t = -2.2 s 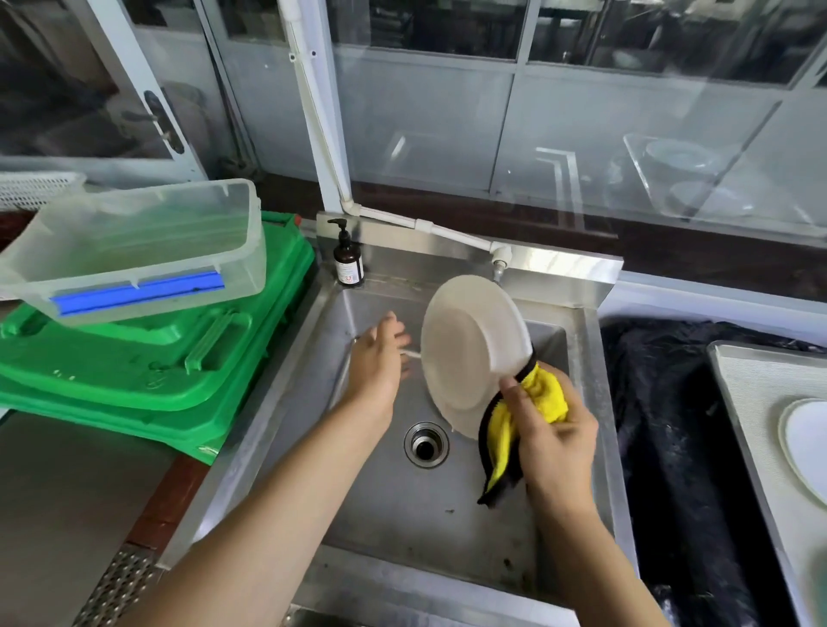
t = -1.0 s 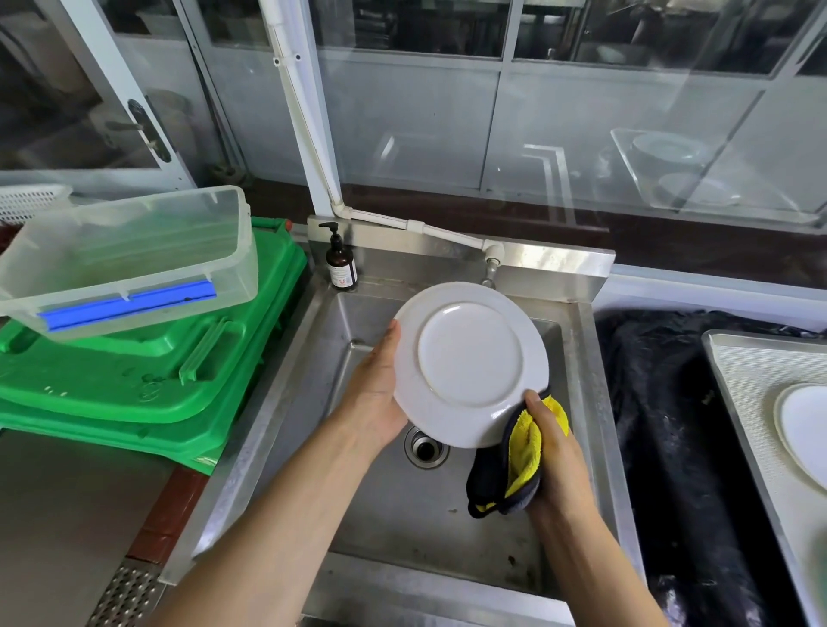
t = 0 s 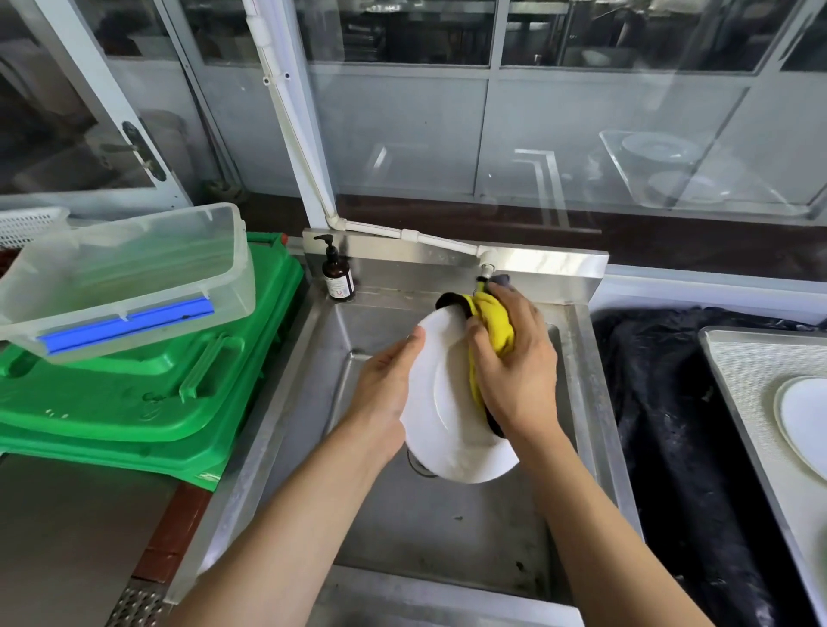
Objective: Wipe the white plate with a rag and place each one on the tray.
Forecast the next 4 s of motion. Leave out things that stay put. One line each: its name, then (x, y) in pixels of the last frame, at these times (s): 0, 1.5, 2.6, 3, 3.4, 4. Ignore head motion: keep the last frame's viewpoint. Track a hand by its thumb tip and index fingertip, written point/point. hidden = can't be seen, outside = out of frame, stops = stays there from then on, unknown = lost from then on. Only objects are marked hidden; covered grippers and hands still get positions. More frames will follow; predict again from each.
white plate: (455, 394) (464, 362) (478, 375) (475, 370) (465, 374) (476, 356)
yellow and black rag: (488, 334) (511, 322) (520, 330) (527, 332) (502, 331) (455, 359)
left hand: (425, 331)/(433, 346) (423, 306)/(431, 320) (438, 313)/(444, 325) (432, 311)/(437, 323) (421, 315)/(429, 327) (412, 306)/(428, 325)
right hand: (473, 327)/(481, 292) (493, 348)/(496, 314) (508, 321)/(503, 291) (519, 326)/(515, 296) (489, 357)/(489, 323) (437, 401)/(441, 366)

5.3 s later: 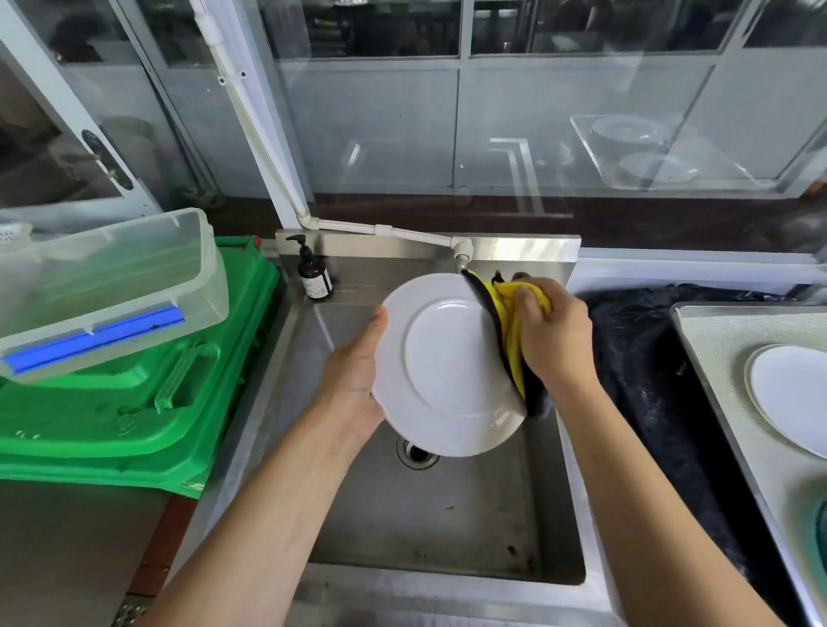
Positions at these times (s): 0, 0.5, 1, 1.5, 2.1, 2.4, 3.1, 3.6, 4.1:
white plate: (450, 365) (455, 390) (450, 391) (477, 414) (491, 423) (487, 416) (486, 416) (490, 411) (502, 408)
yellow and black rag: (512, 334) (429, 330) (493, 396) (582, 485) (578, 485) (590, 533) stops
left hand: (389, 310)/(405, 324) (391, 326)/(420, 333) (407, 342)/(432, 351) (433, 360)/(457, 365) (443, 368)/(459, 376) (450, 359)/(457, 373) (512, 464)/(517, 436) (459, 474)/(443, 368) (447, 408)/(466, 390)
right hand: (526, 291)/(516, 284) (422, 328)/(417, 324) (524, 408)/(515, 398) (582, 487)/(595, 475) (590, 458)/(596, 443) (584, 397)/(559, 407) (545, 420)/(542, 412) (555, 412)/(552, 401) (576, 405)/(576, 398)

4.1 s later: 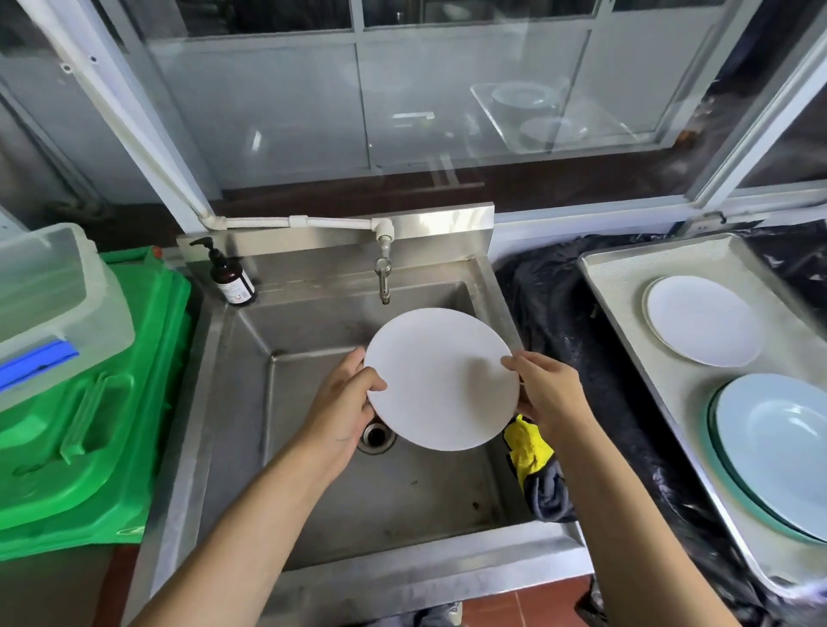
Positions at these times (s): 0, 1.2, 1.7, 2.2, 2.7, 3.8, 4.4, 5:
white plate: (441, 379) (649, 361) (710, 324) (703, 319) (697, 316) stops
left hand: (386, 389)/(402, 368) (614, 333)/(621, 324) (676, 311)/(691, 309) (704, 304)/(688, 307) (680, 301)/(698, 283) (421, 344)/(435, 327) (346, 404)/(357, 389) (374, 384)/(373, 369)
right hand: (507, 362)/(506, 356) (742, 351)/(740, 359) (787, 314)/(773, 316) (771, 308)/(758, 309) (752, 301)/(745, 291) (513, 322)/(502, 308) (436, 383)/(429, 372) (442, 370)/(438, 362)

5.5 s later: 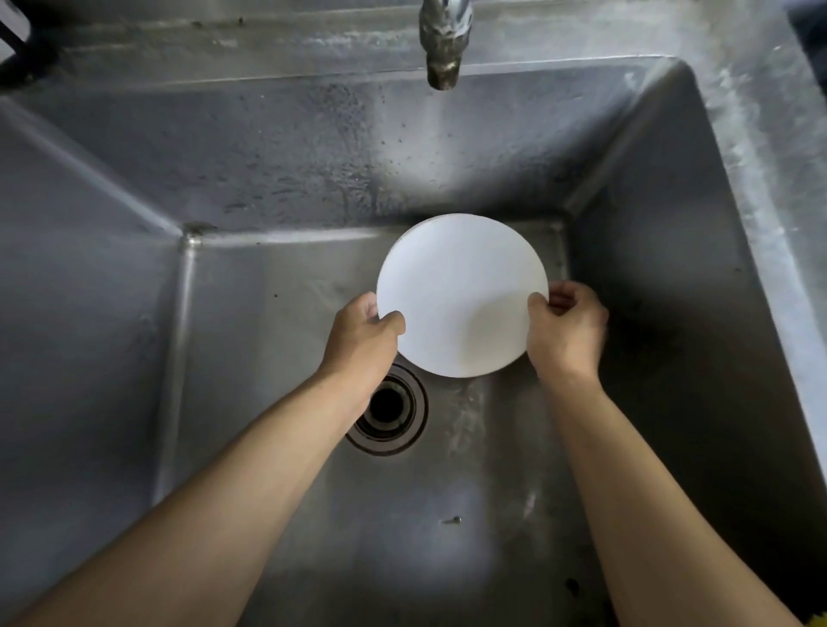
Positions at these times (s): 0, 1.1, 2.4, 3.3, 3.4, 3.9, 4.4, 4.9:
white plate: (463, 295) (386, 446) (333, 510) hidden hidden hidden hidden hidden
left hand: (398, 330)/(404, 324) (268, 479)/(280, 482) outside/(210, 422) unknown
right hand: (540, 295)/(545, 284) (483, 403)/(474, 384) outside/(774, 614) unknown

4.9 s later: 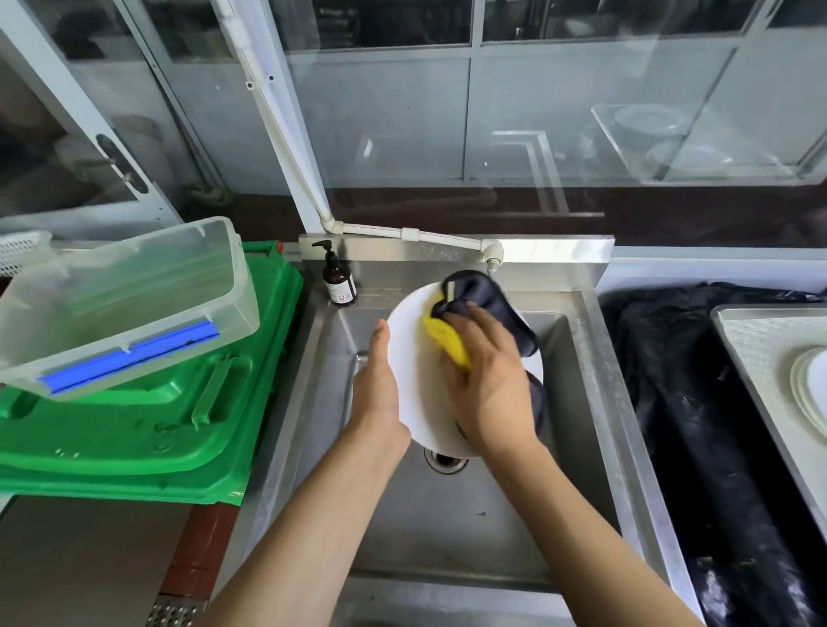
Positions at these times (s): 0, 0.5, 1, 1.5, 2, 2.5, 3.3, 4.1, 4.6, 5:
yellow and black rag: (481, 330) (485, 324) (434, 321) (457, 341) (447, 386) (490, 306) (445, 391) (486, 314) (460, 402) (461, 387)
white plate: (459, 370) (448, 359) (459, 352) (448, 354) (430, 347) (446, 356) (445, 360) (455, 384) (442, 352) (429, 339)
left hand: (388, 322)/(423, 336) (382, 310)/(408, 328) (380, 307)/(414, 327) (379, 304)/(406, 330) (359, 303)/(387, 325) (378, 304)/(405, 323) (380, 307)/(398, 330) (396, 322)/(416, 346) (370, 298)/(392, 324) (374, 295)/(393, 315)
right hand: (443, 354)/(445, 316) (449, 343)/(454, 306) (394, 352)/(397, 310) (420, 376)/(420, 335) (431, 431)/(420, 396) (460, 337)/(461, 296) (416, 436)/(409, 398) (459, 354)/(456, 312) (432, 448)/(437, 409) (453, 407)/(453, 389)

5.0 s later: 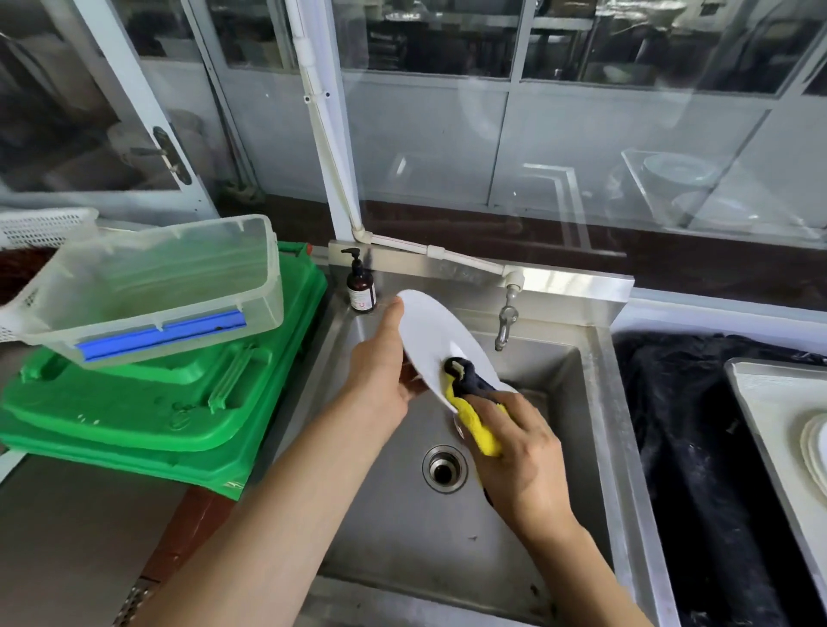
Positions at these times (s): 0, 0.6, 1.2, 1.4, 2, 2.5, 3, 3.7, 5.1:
yellow and black rag: (473, 403) (506, 467) (542, 441) (570, 388) (484, 357) (464, 355) (489, 392) (489, 347) (479, 337)
white plate: (450, 352) (467, 348) (453, 364) (455, 381) (453, 395) (457, 357) (458, 342) (448, 363) (461, 381)
left hand: (403, 304)/(417, 325) (396, 313)/(413, 328) (394, 317)/(407, 324) (410, 325)/(423, 332) (427, 328)/(436, 336) (430, 310)/(444, 320) (412, 294)/(419, 302) (414, 302)/(424, 314) (433, 316)/(446, 339)
right hand: (465, 420)/(468, 402) (515, 391)/(511, 376) (577, 395)/(553, 395) (598, 352)/(576, 345) (487, 327)/(476, 301) (420, 385)/(426, 346) (489, 418)/(476, 379) (463, 376)/(474, 318) (481, 329)/(472, 298)

